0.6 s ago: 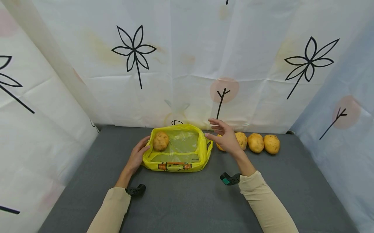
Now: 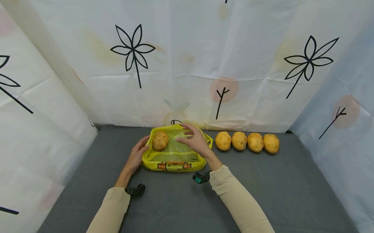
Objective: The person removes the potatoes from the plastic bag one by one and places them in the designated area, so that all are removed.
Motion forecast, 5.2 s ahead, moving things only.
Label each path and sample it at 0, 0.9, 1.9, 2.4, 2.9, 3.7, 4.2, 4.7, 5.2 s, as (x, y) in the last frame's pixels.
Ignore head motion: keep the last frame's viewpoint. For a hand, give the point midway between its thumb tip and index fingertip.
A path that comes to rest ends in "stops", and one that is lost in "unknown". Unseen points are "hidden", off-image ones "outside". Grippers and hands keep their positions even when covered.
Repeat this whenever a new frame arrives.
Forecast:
yellow-brown potato: (160, 140) (161, 140) (160, 141) (164, 141) (170, 138) (184, 133) (197, 132) (215, 132) (240, 130)
right hand: (177, 132) (159, 137) (155, 139) (160, 139) (166, 136) (182, 133) (195, 132) (214, 131) (240, 128)

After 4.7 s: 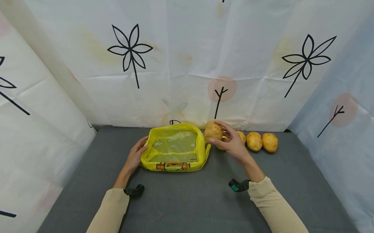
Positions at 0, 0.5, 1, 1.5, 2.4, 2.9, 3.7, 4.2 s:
yellow-brown potato: (213, 132) (239, 130) (264, 131) (284, 137) (286, 143) stops
right hand: (212, 131) (239, 128) (264, 128) (284, 132) (287, 138) stops

